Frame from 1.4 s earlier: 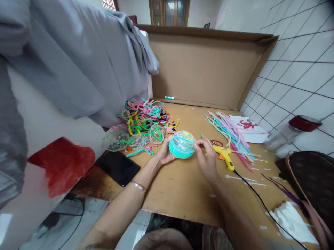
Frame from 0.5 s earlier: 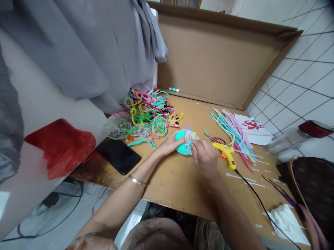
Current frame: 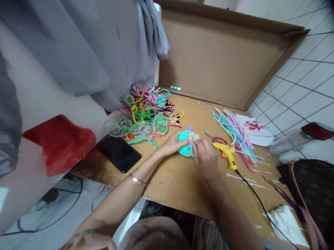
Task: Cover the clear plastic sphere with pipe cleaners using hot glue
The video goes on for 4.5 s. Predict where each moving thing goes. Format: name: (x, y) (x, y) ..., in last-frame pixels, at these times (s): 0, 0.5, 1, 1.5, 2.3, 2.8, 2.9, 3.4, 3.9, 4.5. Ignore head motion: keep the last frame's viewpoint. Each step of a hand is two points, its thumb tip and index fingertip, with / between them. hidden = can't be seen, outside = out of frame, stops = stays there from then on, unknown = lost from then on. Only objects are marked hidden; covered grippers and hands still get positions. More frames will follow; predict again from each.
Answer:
clear plastic sphere partly covered with teal pipe cleaners: (188, 143) (190, 139) (189, 138) (191, 138) (184, 132) (190, 132) (191, 134) (193, 135) stops
left hand: (191, 141)/(189, 131) (186, 131)/(192, 132) (183, 128)/(192, 131) (185, 130)/(191, 130) (173, 125)/(190, 129) (181, 127)/(193, 128) (184, 128)/(193, 129) (189, 134)/(187, 128) stops
right hand: (194, 144)/(192, 147) (201, 144)/(197, 134) (188, 146)/(196, 130) (186, 146)/(190, 131) (196, 144)/(203, 129) (199, 143)/(200, 133) (196, 144)/(198, 134) (194, 144)/(194, 140) (195, 144)/(193, 142) (195, 145)/(192, 143)

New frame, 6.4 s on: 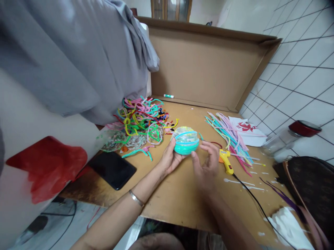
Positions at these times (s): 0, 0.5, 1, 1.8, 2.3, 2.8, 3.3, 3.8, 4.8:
clear plastic sphere partly covered with teal pipe cleaners: (185, 141) (180, 140) (183, 142) (189, 146) (189, 147) (186, 149) (189, 148) stops
left hand: (176, 136)/(186, 134) (170, 134)/(185, 135) (173, 135)/(187, 137) (178, 138)/(192, 139) (182, 141)/(185, 139) (180, 142)/(180, 143) (182, 152)/(182, 143) stops
right hand: (196, 152)/(198, 148) (205, 148)/(200, 141) (198, 149)/(195, 142) (191, 152)/(194, 139) (191, 151)/(193, 142) (188, 151)/(188, 145) (191, 149)/(192, 142) (190, 151)/(192, 141) (188, 153)/(190, 148)

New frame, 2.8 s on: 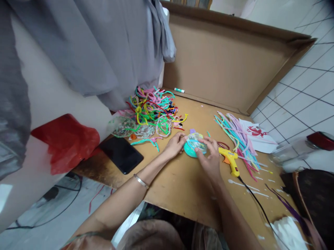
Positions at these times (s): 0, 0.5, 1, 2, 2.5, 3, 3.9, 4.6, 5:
left hand: (189, 137)/(188, 138) (190, 147)/(191, 139) (191, 148)/(191, 138) (192, 149)/(191, 139) (192, 148)/(191, 139) (186, 145)/(189, 139) (194, 148)/(191, 134) stops
right hand: (197, 148)/(197, 141) (200, 146)/(201, 139) (199, 148)/(202, 139) (196, 149)/(198, 145) (196, 149)/(199, 141) (207, 144)/(207, 138) (205, 145)/(204, 146) stops

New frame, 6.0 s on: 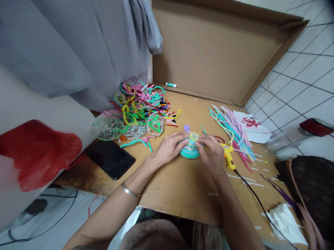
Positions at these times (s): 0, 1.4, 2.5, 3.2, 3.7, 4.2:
left hand: (188, 142)/(192, 136) (185, 142)/(191, 137) (187, 140)/(186, 136) (190, 146)/(187, 133) (189, 149)/(190, 134) (189, 150)/(189, 134)
right hand: (198, 142)/(196, 145) (200, 144)/(199, 146) (198, 143)/(198, 136) (195, 144)/(198, 134) unknown

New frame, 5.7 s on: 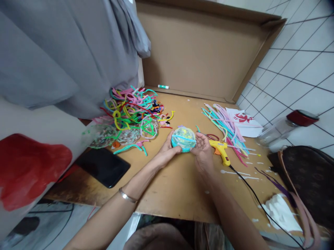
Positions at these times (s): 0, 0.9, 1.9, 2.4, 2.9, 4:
right hand: (191, 148)/(198, 135) (192, 144)/(200, 132) (189, 148)/(195, 131) (189, 148)/(195, 131) (190, 146)/(195, 130) (194, 146)/(189, 146)

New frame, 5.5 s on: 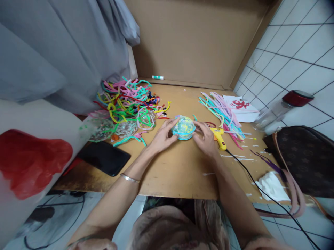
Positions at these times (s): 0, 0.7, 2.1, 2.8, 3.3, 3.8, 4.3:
right hand: (193, 133)/(191, 123) (189, 135)/(191, 123) (189, 133)/(193, 125) (192, 132)/(192, 125) (190, 133)/(190, 124) (191, 132)/(192, 132) (188, 133)/(190, 132)

